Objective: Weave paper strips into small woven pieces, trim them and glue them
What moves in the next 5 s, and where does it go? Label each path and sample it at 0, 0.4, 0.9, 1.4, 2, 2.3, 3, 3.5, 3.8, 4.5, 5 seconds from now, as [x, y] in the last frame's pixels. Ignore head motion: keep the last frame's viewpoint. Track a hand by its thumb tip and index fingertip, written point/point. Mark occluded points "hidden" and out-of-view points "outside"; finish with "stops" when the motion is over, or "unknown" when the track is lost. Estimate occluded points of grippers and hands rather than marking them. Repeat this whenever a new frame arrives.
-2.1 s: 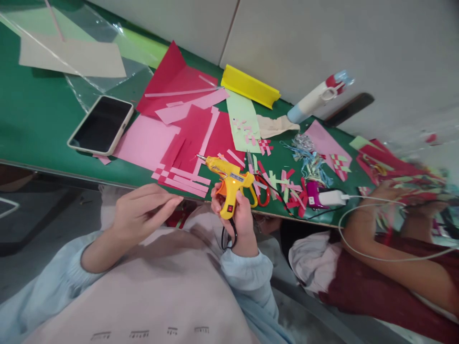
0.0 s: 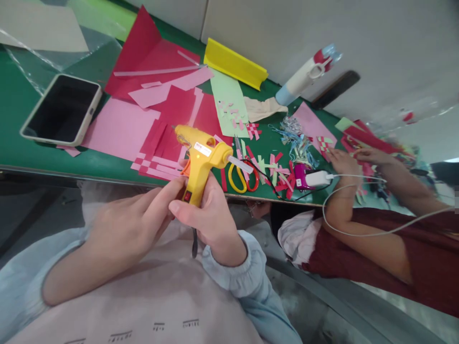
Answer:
yellow hot glue gun: [202, 156] [198, 157] [198, 157] [198, 157] [206, 156] [210, 155] [213, 155] [211, 155] [212, 156] [220, 163] [216, 169]
left hand: [171, 206]/[181, 180] [164, 202]/[177, 183] [168, 207]/[179, 183] [170, 206]/[181, 182] [170, 215]/[191, 179] [170, 216]/[195, 181] [172, 214]/[194, 168] [173, 215]/[196, 171] [173, 216]/[193, 171] [160, 201]/[188, 190] [163, 203]/[175, 185]
right hand: [160, 206]/[180, 170] [166, 206]/[177, 171] [167, 209]/[179, 170] [162, 207]/[178, 171] [164, 203]/[187, 184] [170, 188]/[184, 175] [170, 189]/[184, 173] [167, 195]/[187, 169] [166, 197]/[187, 171] [182, 197]/[194, 185] [189, 199]/[203, 177]

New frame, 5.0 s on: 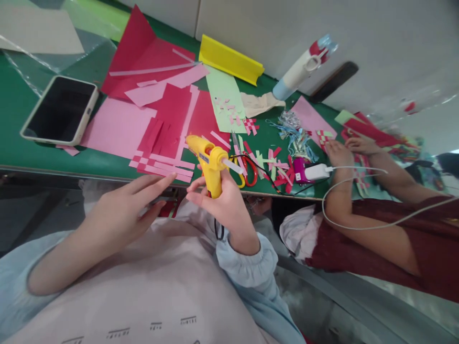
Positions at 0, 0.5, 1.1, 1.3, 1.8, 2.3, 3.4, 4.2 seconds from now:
yellow hot glue gun: [211, 162] [216, 150] [213, 151] [206, 151] [201, 150] [199, 149] [200, 150] [221, 157]
left hand: [160, 198]/[172, 180] [159, 200]/[182, 176] [157, 199]/[163, 207] [162, 205]/[167, 207] [159, 212]/[161, 220] [165, 214]/[166, 215] [163, 206]/[168, 210] [166, 199]/[161, 203]
right hand: [185, 193]/[199, 172] [170, 191]/[193, 163] [155, 205]/[181, 165] [147, 216]/[176, 171] [154, 211]/[176, 165] [151, 224]/[183, 186] [162, 211]/[180, 170] [211, 171]/[209, 166]

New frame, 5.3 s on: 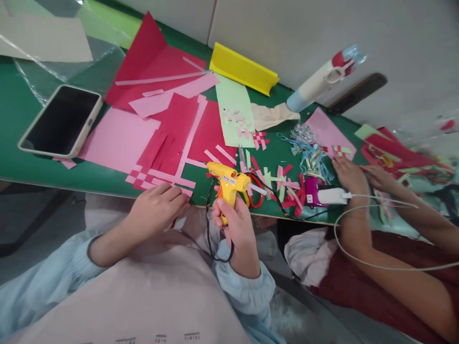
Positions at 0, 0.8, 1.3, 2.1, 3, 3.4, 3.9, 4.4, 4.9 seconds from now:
yellow hot glue gun: [229, 184] [227, 189] [195, 202] [170, 204] [170, 203] [171, 204] [172, 203] [191, 194] [177, 199]
pink and red woven paper strip piece: [147, 178] [150, 177] [142, 177] stops
left hand: [187, 202]/[184, 200] [161, 184]/[163, 183] [113, 161]/[112, 165] [110, 163]/[106, 165] stops
right hand: [217, 198]/[218, 191] [217, 203]/[214, 196] [199, 209]/[186, 211] [173, 211]/[164, 217] [173, 209]/[170, 223] [174, 211]/[166, 219] [175, 210]/[166, 218] [199, 199]/[180, 208] [184, 202]/[170, 212]

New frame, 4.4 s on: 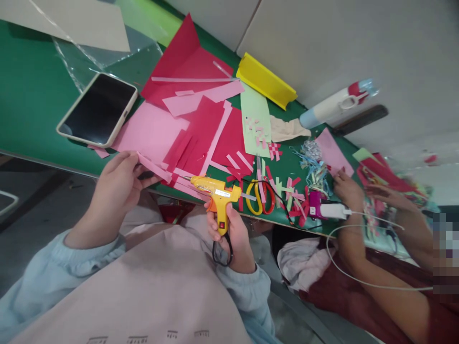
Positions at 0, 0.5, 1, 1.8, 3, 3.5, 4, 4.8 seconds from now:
yellow hot glue gun: [220, 196] [206, 199] [237, 194] [266, 191] [252, 188] [249, 188] [249, 188] [230, 176]
pink and red woven paper strip piece: [165, 174] [165, 174] [166, 173] [175, 175] stops
left hand: [141, 156]/[140, 158] [142, 155]/[141, 159] [143, 157]/[141, 159] [162, 165]/[166, 175] [163, 202]/[173, 184] [170, 201]/[176, 185] [164, 194]/[167, 186] [181, 194]/[186, 189]
right hand: [229, 202]/[207, 208] [216, 203]/[196, 210] [247, 201]/[222, 206] [277, 200]/[249, 201] [263, 195]/[236, 197] [260, 195]/[234, 198] [259, 196]/[234, 198] [227, 189]/[217, 184]

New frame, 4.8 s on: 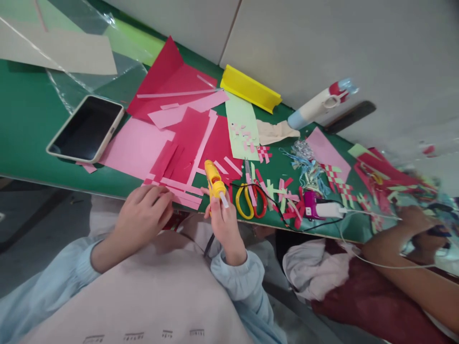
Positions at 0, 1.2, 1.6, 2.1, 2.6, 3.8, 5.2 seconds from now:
yellow hot glue gun: [216, 183] [210, 185] [212, 185] [211, 185] [214, 183] [207, 178] [220, 172]
left hand: [168, 203]/[173, 198] [167, 204]/[174, 190] [168, 204]/[174, 189] [170, 204]/[178, 189] [170, 203]/[176, 186] [169, 196]/[169, 186] [170, 185]/[166, 188]
right hand: [212, 196]/[204, 191] [209, 198]/[202, 195] [211, 200]/[205, 195] [210, 200]/[204, 194] [211, 197]/[203, 191] [204, 193]/[210, 183] [204, 183]/[214, 180]

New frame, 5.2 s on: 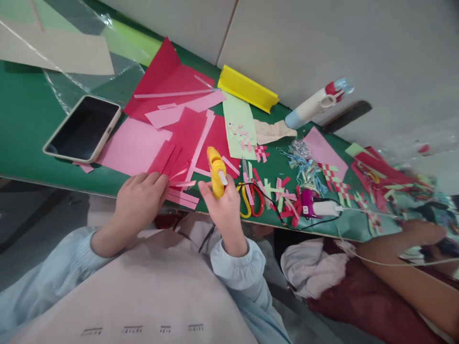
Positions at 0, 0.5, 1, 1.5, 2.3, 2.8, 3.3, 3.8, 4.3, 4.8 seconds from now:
yellow hot glue gun: [217, 171] [231, 177] [205, 175] [206, 176] [187, 193] [186, 194] [186, 194] [184, 194] [184, 194] [192, 194]
left hand: [167, 184]/[163, 188] [167, 184]/[162, 187] [161, 181]/[155, 187] [157, 178]/[150, 184] [155, 178]/[152, 182] [155, 178]/[152, 182] [155, 179]/[153, 182] [154, 179]/[153, 182] [155, 180]/[153, 183] [154, 179]/[149, 185]
right hand: [200, 183]/[211, 180] [234, 185]/[217, 185] [202, 183]/[197, 184] [204, 186]/[198, 184] [191, 198]/[181, 210] [191, 198]/[184, 211] [190, 198]/[186, 214] [189, 198]/[182, 213] [189, 198]/[182, 213] [197, 197]/[189, 211]

